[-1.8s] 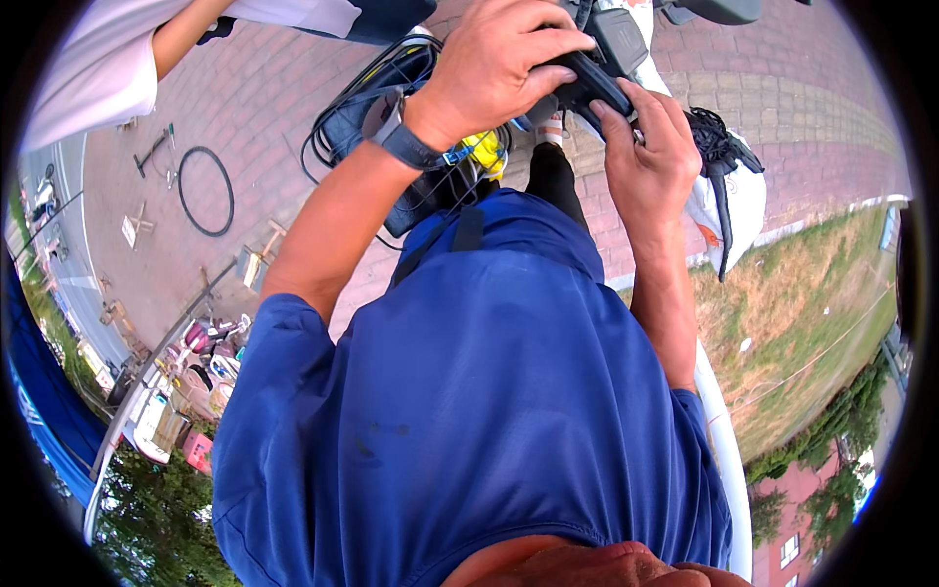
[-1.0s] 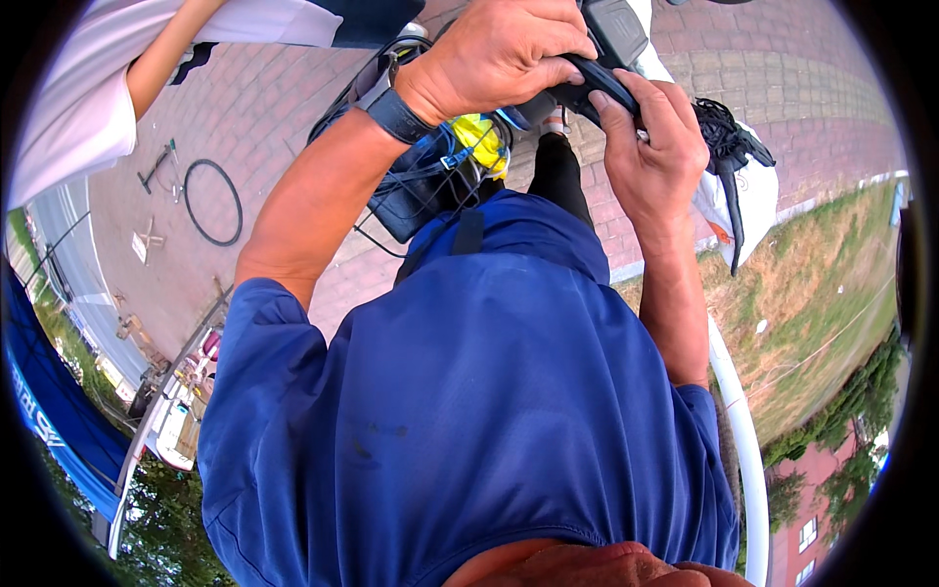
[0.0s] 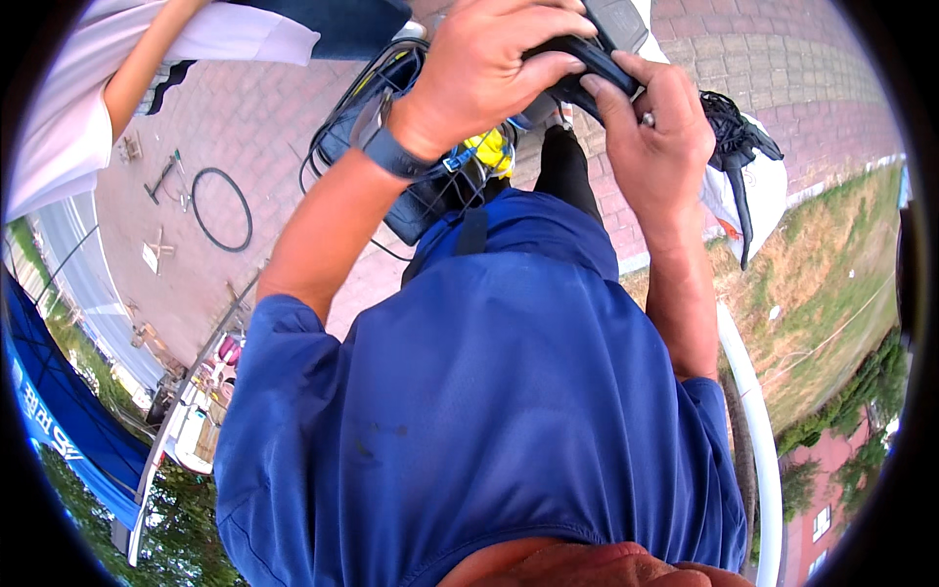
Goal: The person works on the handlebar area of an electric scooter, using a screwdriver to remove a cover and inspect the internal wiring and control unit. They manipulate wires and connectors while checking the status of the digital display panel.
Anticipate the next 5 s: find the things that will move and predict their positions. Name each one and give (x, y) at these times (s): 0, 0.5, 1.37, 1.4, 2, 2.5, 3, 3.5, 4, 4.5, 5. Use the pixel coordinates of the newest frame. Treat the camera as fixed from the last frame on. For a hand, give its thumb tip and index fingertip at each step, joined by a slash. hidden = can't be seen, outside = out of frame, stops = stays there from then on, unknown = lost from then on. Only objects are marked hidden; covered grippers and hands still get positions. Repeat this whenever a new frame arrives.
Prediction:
black scooter display panel: (587, 65) (511, 60) (502, 50) (502, 51) (485, 69) (474, 91) (478, 107) (527, 122) (534, 115) (567, 96) (581, 86)
green and yellow screwdriver: hidden (649, 145) (605, 145) (603, 144) (594, 176) hidden hidden hidden hidden hidden hidden
left hand: (566, 47)/(576, 6) (527, 66)/(537, 90) (455, 35)/(488, 52) (453, 34)/(487, 51) (473, 87)/(495, 107) (490, 146)/(501, 150) (497, 160)/(495, 140) (500, 99)/(498, 74) (517, 70)/(513, 51) (523, 31)/(532, 13) (538, 21)/(540, 6)
right hand: (596, 83)/(623, 65) (541, 129)/(547, 106) (582, 35)/(568, 79) (579, 28)/(570, 77) (533, 91)/(553, 126) (518, 140)/(542, 162) (527, 166)/(545, 166) (540, 169)/(540, 157) (542, 161)/(535, 139) (574, 169)/(598, 109) (572, 179)/(619, 111)

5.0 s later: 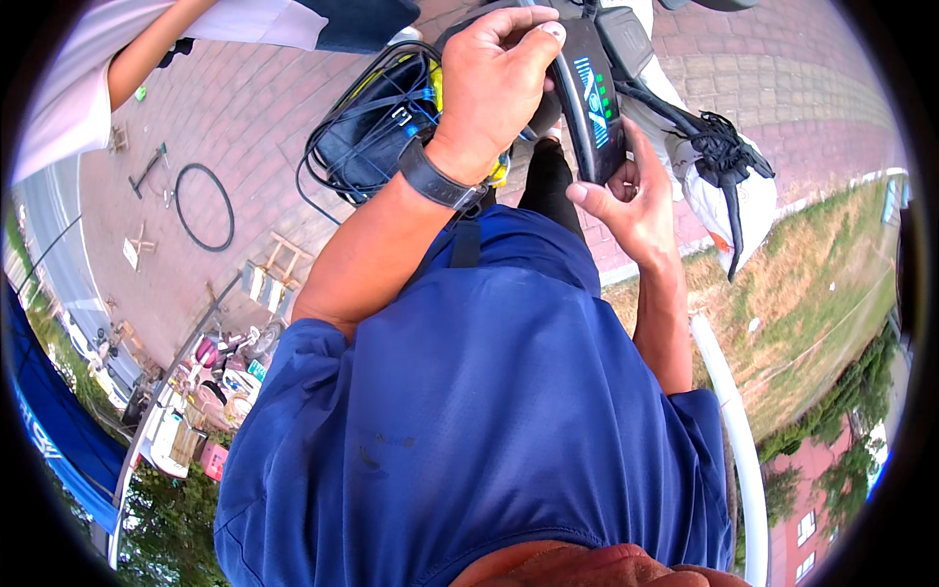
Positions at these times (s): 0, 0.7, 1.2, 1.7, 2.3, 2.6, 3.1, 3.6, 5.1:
black scooter display panel: (590, 100) (635, 82) (649, 67) (658, 54) (671, 70) (675, 78) (678, 69) (667, 51) (503, 96)
green and yellow screwdriver: hidden (626, 196) (634, 185) (704, 204) (699, 219) (687, 231) (673, 219) (682, 198) (737, 243)
left hand: (557, 34)/(558, 19) (595, 89)/(584, 59) (621, 106)/(589, 65) (631, 94)/(607, 60) (647, 114)/(610, 62) (666, 143)/(604, 72) (653, 121)/(609, 67) (632, 113)/(609, 63) (423, 85)/(533, 66)
right hand: (574, 190)/(620, 126) (678, 163)/(644, 116) (705, 133)/(658, 110) (696, 111)/(695, 101) (703, 134)/(699, 131) (693, 166)/(695, 154) (689, 155)/(695, 142) (710, 117)/(707, 124) (801, 180)/(783, 165)

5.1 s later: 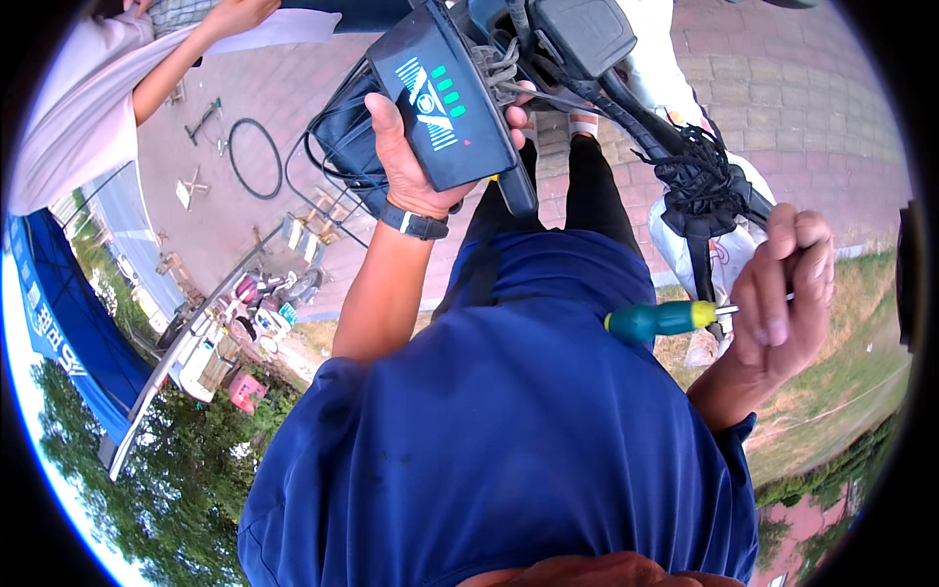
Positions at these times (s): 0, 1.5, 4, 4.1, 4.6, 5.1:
black scooter display panel: (439, 100) (426, 98) (421, 111) (421, 113) (429, 106) (434, 99)
green and yellow screwdriver: (698, 314) (667, 74) hidden hidden hidden hidden
left hand: (347, 99)/(483, 61) (343, 97)/(457, 53) (334, 120)/(448, 64) (335, 122)/(447, 65) (342, 112)/(442, 55) (350, 104)/(453, 56)
right hand: (825, 248)/(799, 220) (653, 96)/(647, 72) unknown

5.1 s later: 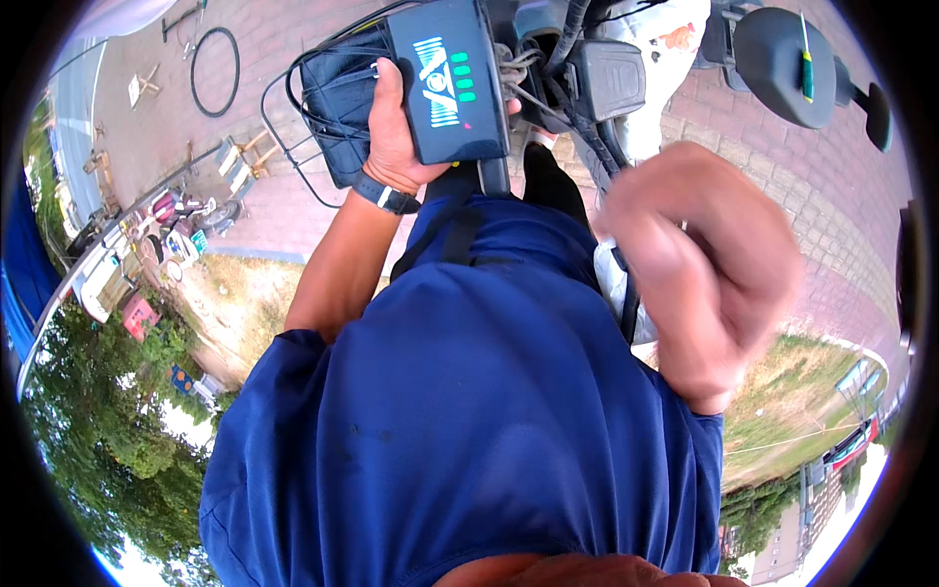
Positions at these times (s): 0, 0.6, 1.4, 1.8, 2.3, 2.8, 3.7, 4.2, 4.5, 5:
black scooter display panel: (448, 82) (515, 95) (562, 87) (583, 92) (606, 99) (597, 70) (637, 107) (651, 90) stops
left hand: (370, 57)/(480, 50) (483, 95)/(543, 84) (536, 90)/(573, 71) outside outside (549, 14)/(587, 22) (604, 57)/(613, 45) (559, 28)/(558, 23) (566, 100)/(566, 77) (591, 221)/(595, 176)
right hand: (629, 242)/(625, 214) (537, 200)/(581, 112) (546, 174)/(604, 80) (572, 193)/(620, 88) (592, 199)/(627, 89) (612, 173)/(626, 62) (625, 189)/(643, 109) (639, 153)/(632, 122) (637, 146)/(630, 117) (644, 128)/(644, 100)

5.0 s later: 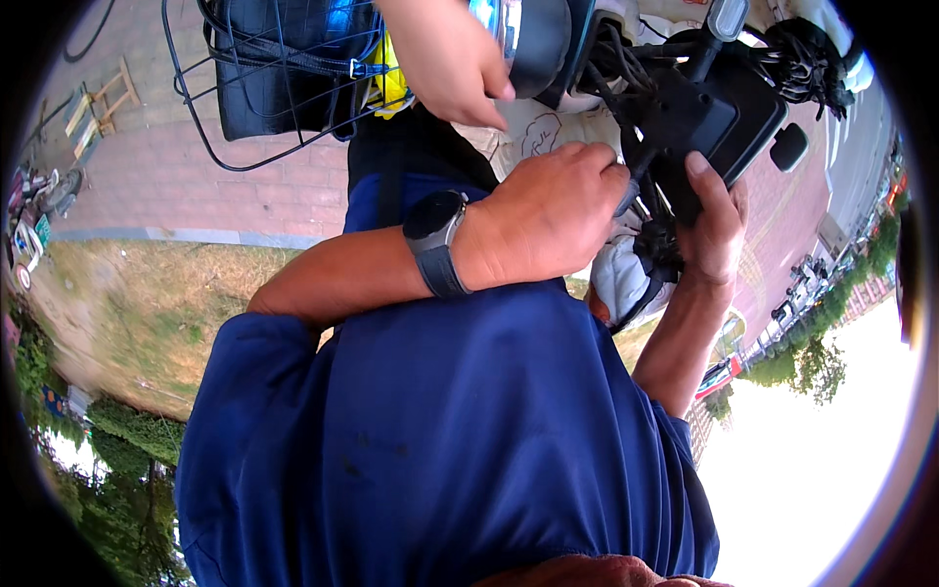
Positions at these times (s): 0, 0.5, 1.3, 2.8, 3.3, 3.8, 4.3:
black scooter display panel: (710, 125) (707, 122) (699, 127) (664, 111) (701, 142) (653, 84) (568, 78)
left hand: (607, 221)/(617, 177) (615, 144)/(620, 96) (634, 119)/(630, 72) (679, 127)/(631, 47) (694, 162)/(683, 92) (678, 109)/(664, 102) (586, 48)/(598, 50)
right hand: (695, 158)/(684, 125) (689, 150)/(679, 124) (670, 176)/(664, 137) (644, 169)/(666, 124) (679, 184)/(685, 155) (600, 154)/(666, 121) (523, 215)/(580, 198)

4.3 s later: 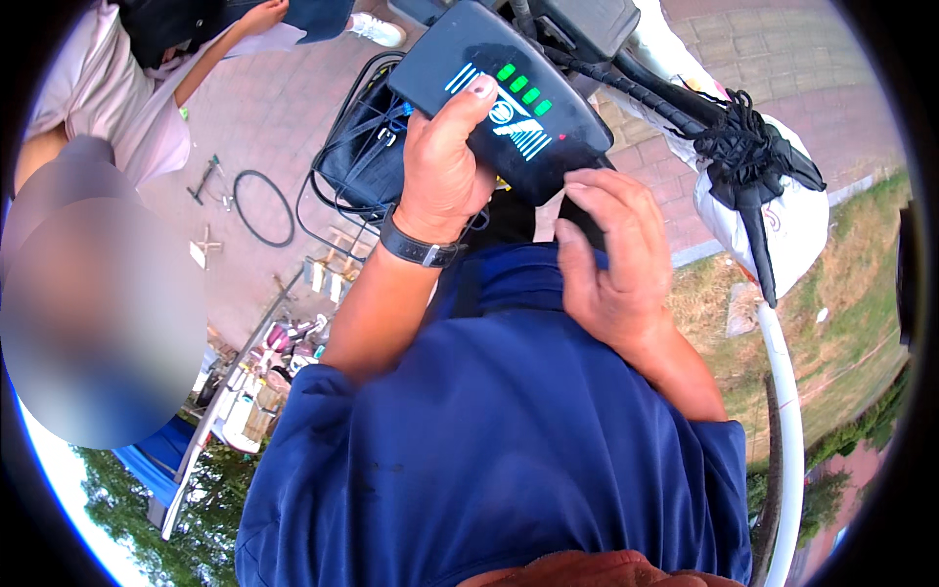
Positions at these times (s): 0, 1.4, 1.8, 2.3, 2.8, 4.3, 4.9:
black scooter display panel: (502, 103) (496, 111) (487, 114) (482, 105) (474, 109) (457, 145) (453, 143)
left hand: (475, 79)/(500, 55) (469, 76)/(486, 61) (460, 91)/(467, 70) (456, 77)/(483, 67) (455, 85)/(480, 67) (392, 125)/(462, 86) (404, 124)/(457, 89)
right hand: (570, 224)/(576, 187) (589, 173)/(580, 146) (585, 169)/(575, 140) (586, 163)/(573, 149) (580, 173)/(570, 139) (554, 195)/(554, 150) (545, 117)/(515, 112)

